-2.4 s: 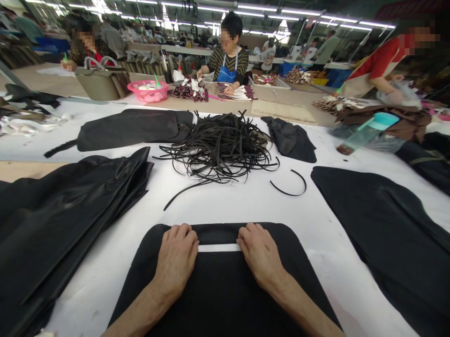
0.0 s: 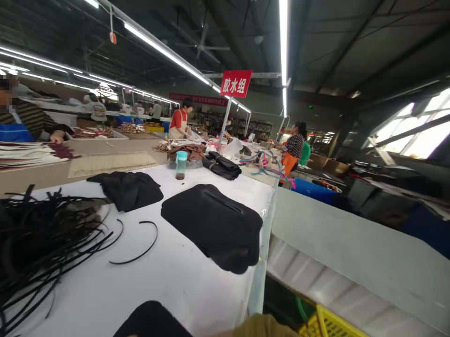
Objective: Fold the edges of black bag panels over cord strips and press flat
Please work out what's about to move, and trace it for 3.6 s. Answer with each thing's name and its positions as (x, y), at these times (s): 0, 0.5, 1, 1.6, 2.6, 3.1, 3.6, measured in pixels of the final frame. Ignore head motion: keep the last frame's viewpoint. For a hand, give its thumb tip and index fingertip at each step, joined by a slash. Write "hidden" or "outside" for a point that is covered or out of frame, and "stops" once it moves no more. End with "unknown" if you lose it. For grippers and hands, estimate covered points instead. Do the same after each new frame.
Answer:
black bag panel with slot: (151, 323) (151, 323) outside outside outside outside outside

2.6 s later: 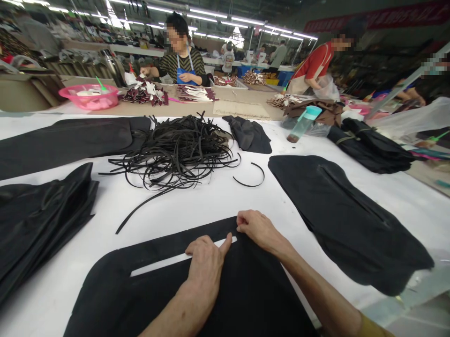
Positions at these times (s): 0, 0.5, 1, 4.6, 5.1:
black bag panel with slot: (193, 295) (196, 296) (182, 303) hidden hidden
black bag panel with slit: (39, 217) (39, 217) (39, 217) outside outside
left hand: (205, 249)/(232, 235) (197, 291)/(204, 247) (121, 318)/(144, 281) outside outside
right hand: (241, 231)/(240, 231) (242, 230)/(242, 235) (159, 261)/(159, 269) unknown

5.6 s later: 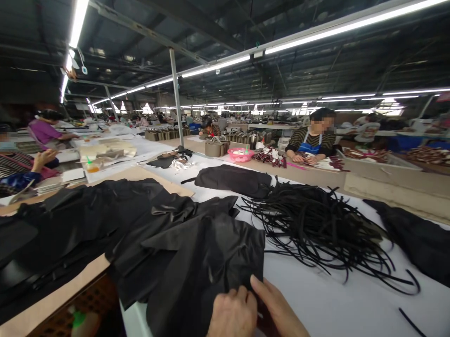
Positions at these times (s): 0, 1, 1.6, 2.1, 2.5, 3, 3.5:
black bag panel with slit: (204, 271) (251, 293) outside outside outside outside outside
left hand: (251, 315)/(253, 309) (185, 236)/(184, 233) (250, 272)/(249, 277) (261, 277)/(267, 286) (254, 282)/(266, 290) (264, 304)/(264, 297) (261, 286)/(265, 290)
right hand: (254, 279)/(243, 281) (292, 279)/(282, 276) outside/(328, 323) outside outside outside outside

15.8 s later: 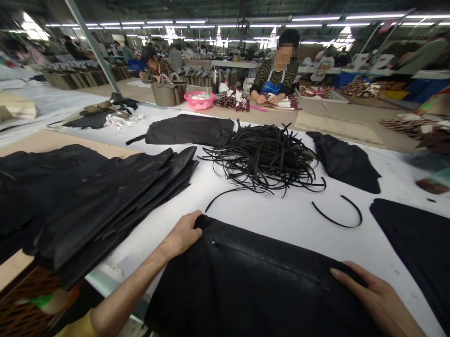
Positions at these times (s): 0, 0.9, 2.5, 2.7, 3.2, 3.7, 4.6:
black bag panel with slit: (253, 295) (266, 299) stops
curved black cord strip: (352, 227) (352, 227) (266, 247) (252, 260) (226, 286) (254, 317) (264, 280)
long black cord strip: (224, 192) (224, 192) (255, 232) (226, 241) hidden hidden hidden
left hand: (199, 232)/(205, 227) (180, 218)/(192, 212) unknown

